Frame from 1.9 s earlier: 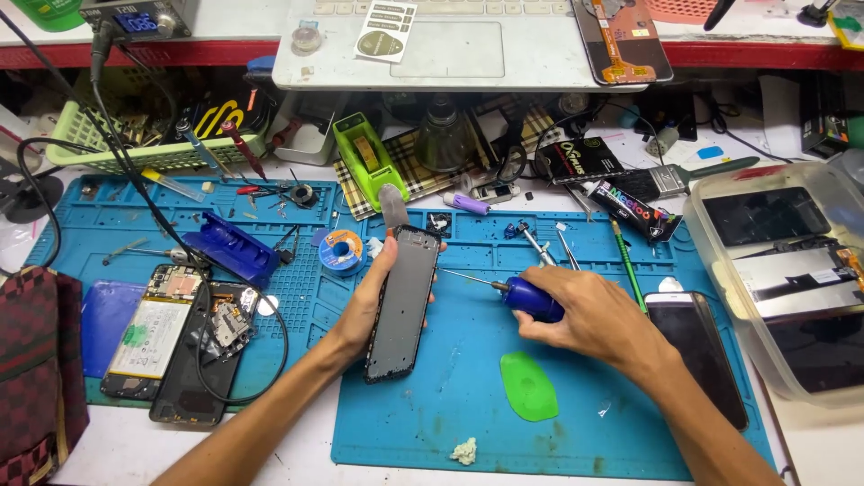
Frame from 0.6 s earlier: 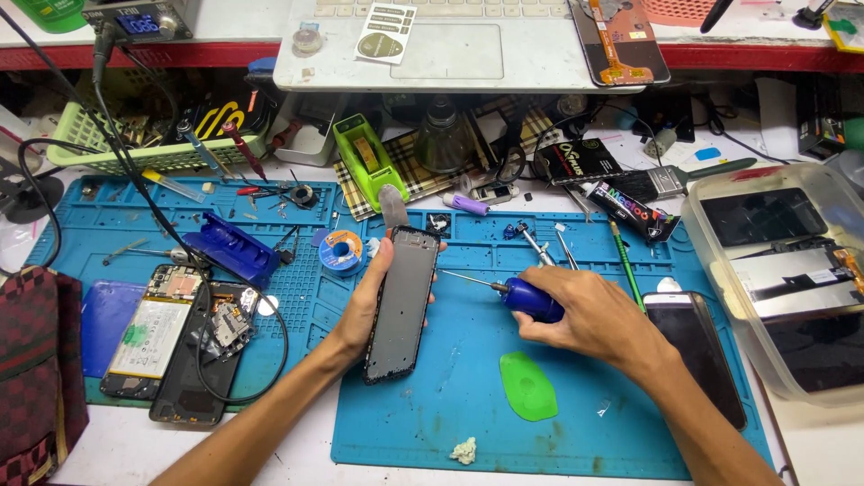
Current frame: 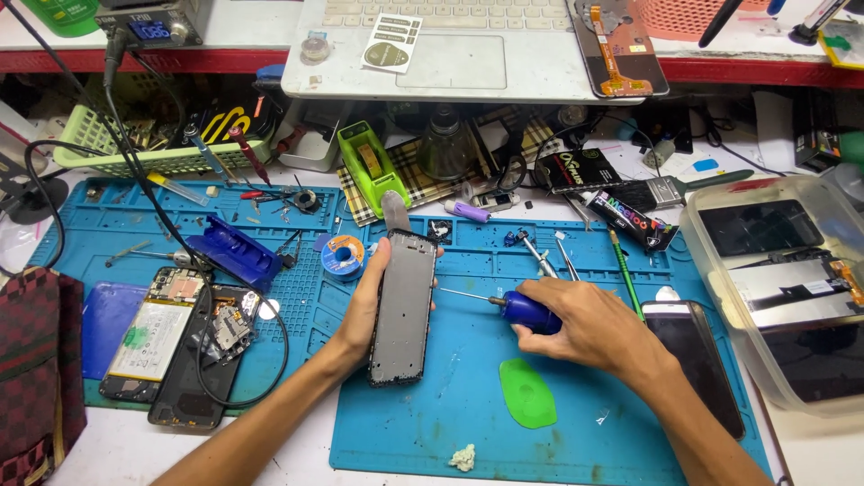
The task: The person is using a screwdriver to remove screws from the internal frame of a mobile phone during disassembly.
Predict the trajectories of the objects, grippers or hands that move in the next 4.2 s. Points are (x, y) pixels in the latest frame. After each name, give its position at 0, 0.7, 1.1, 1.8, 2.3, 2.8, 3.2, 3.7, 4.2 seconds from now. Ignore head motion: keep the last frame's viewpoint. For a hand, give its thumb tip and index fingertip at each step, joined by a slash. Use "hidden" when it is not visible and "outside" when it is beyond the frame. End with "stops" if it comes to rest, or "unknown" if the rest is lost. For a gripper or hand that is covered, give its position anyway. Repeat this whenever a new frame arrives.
gray phone frame with black rim: (404, 308) (441, 317) (443, 325) stops
blue electric screwdriver tool: (529, 312) (536, 295) (530, 304) (553, 312) (587, 298) (679, 258) outside outside (817, 281)
left hand: (380, 240)/(439, 252) (428, 287)/(428, 242) (442, 286)/(448, 280) (438, 298)/(435, 306) (391, 260)/(392, 266) (523, 295)/(523, 292) (718, 274)/(717, 260) (729, 271)/(734, 259) (565, 248)/(568, 240)
right hand: (516, 334)/(516, 302) (522, 315)/(525, 280) (517, 328)/(517, 288) (535, 340)/(534, 302) (568, 322)/(568, 288) (647, 279)/(666, 250) (836, 285)/outside (860, 304)/outside (788, 297)/(793, 273)

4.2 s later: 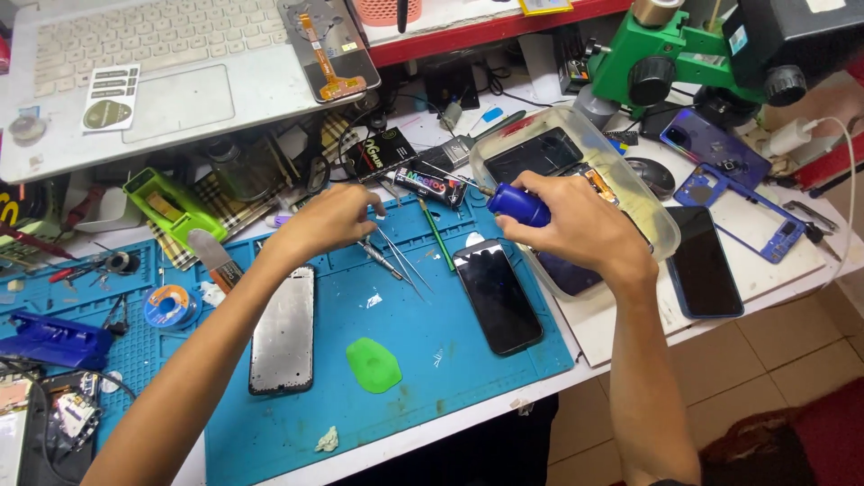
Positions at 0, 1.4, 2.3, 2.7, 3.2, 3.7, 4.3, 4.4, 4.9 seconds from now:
gray phone frame with black rim: (283, 331) (333, 264) (252, 312) (248, 306) (253, 311) (255, 308) (244, 306) stops
blue electric screwdriver tool: (518, 205) (452, 249) (356, 261) (360, 267) (363, 283) (364, 286) stops
left hand: (371, 228)/(376, 219) (344, 203)/(351, 201) (205, 257)/(271, 256) (207, 254)/(275, 267) (207, 268)/(274, 260) (224, 277)/(273, 261) (209, 279)/(261, 256) stops
right hand: (495, 226)/(511, 201) (431, 268)/(441, 238) (342, 287)/(350, 258) (348, 290)/(352, 259) (353, 304)/(353, 273) (354, 308)/(354, 276) stops

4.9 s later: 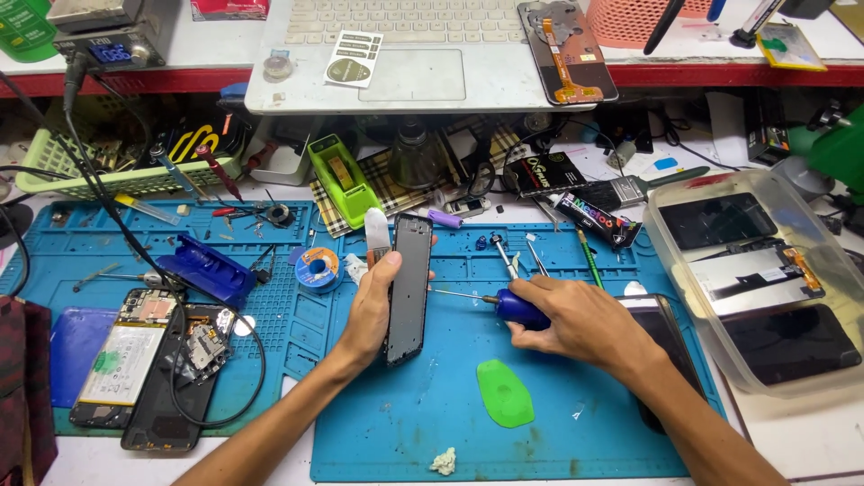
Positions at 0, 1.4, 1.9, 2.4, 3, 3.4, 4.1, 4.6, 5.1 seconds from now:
left hand: (392, 251)/(432, 247) (393, 257)/(425, 229) (386, 245)/(431, 242) (372, 244)/(432, 253) (382, 255)/(417, 238) (380, 255)/(421, 241) (379, 256)/(422, 244) (375, 254)/(427, 249) (377, 254)/(429, 253)
right hand: (508, 329)/(510, 294) (506, 323)/(510, 289) (510, 314)/(516, 276) (508, 311)/(515, 275) (508, 316)/(514, 280) (508, 317)/(514, 282) (508, 323)/(512, 286) stops

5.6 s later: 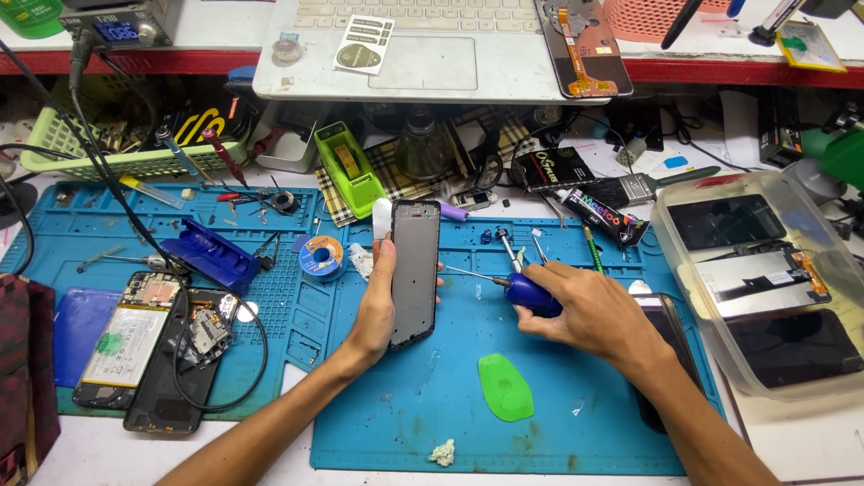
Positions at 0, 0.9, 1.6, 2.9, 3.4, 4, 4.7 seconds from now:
left hand: (383, 246)/(438, 248) (374, 242)/(435, 245) (373, 242)/(434, 241) (371, 244)/(427, 234) (369, 244)/(429, 237) stops

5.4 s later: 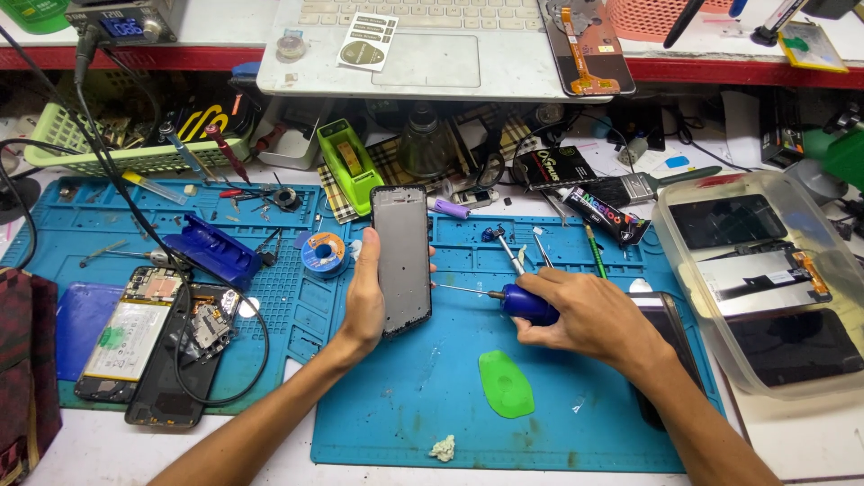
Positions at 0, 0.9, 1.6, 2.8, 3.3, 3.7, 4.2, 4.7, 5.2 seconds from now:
gray phone frame with black rim: (401, 261) (399, 259) (398, 256) (386, 250) (377, 244) (376, 244) (392, 247) stops
left hand: (362, 237)/(426, 234) (359, 236)/(422, 227) (358, 234)/(420, 225) (342, 220)/(413, 221) (327, 213)/(404, 213) (329, 211)/(397, 210) (364, 226)/(417, 224) stops

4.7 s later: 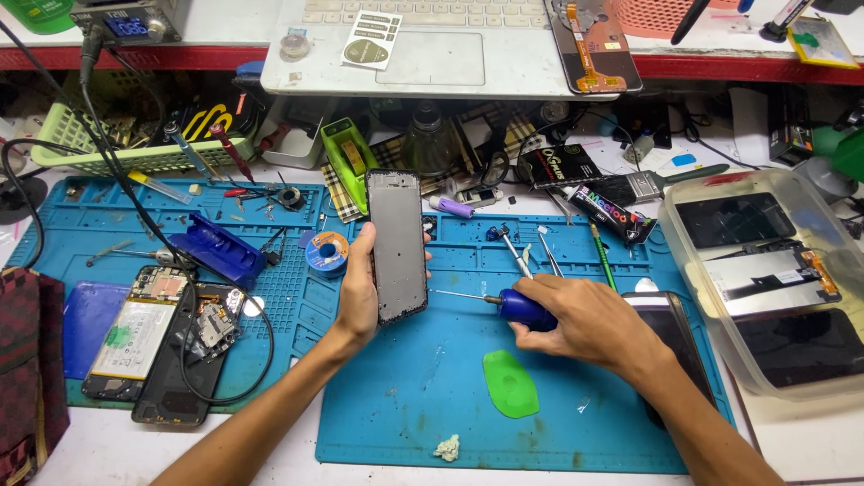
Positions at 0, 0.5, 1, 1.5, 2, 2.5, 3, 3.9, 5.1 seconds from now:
gray phone frame with black rim: (397, 246) (399, 247) (397, 246) (391, 242) (393, 241) (472, 321) (497, 340) (516, 291) (380, 204)
blue electric screwdriver tool: (527, 309) (527, 311) (528, 311) (527, 313) (529, 308) (527, 319) (540, 324) (567, 286) (520, 302)
left hand: (366, 225)/(423, 223) (368, 228)/(422, 223) (365, 226)/(421, 221) (356, 221)/(414, 216) (355, 217)/(415, 215) (465, 283)/(477, 266) (441, 269)/(444, 263) (419, 228)/(429, 225) (347, 216)/(414, 217)
right hand: (510, 330)/(513, 300) (511, 331)/(513, 299) (512, 332)/(513, 300) (514, 334)/(514, 301) (512, 329)/(514, 299) (505, 311)/(488, 313) (512, 322)/(512, 333) (551, 274)/(528, 278) (506, 321)/(507, 290)

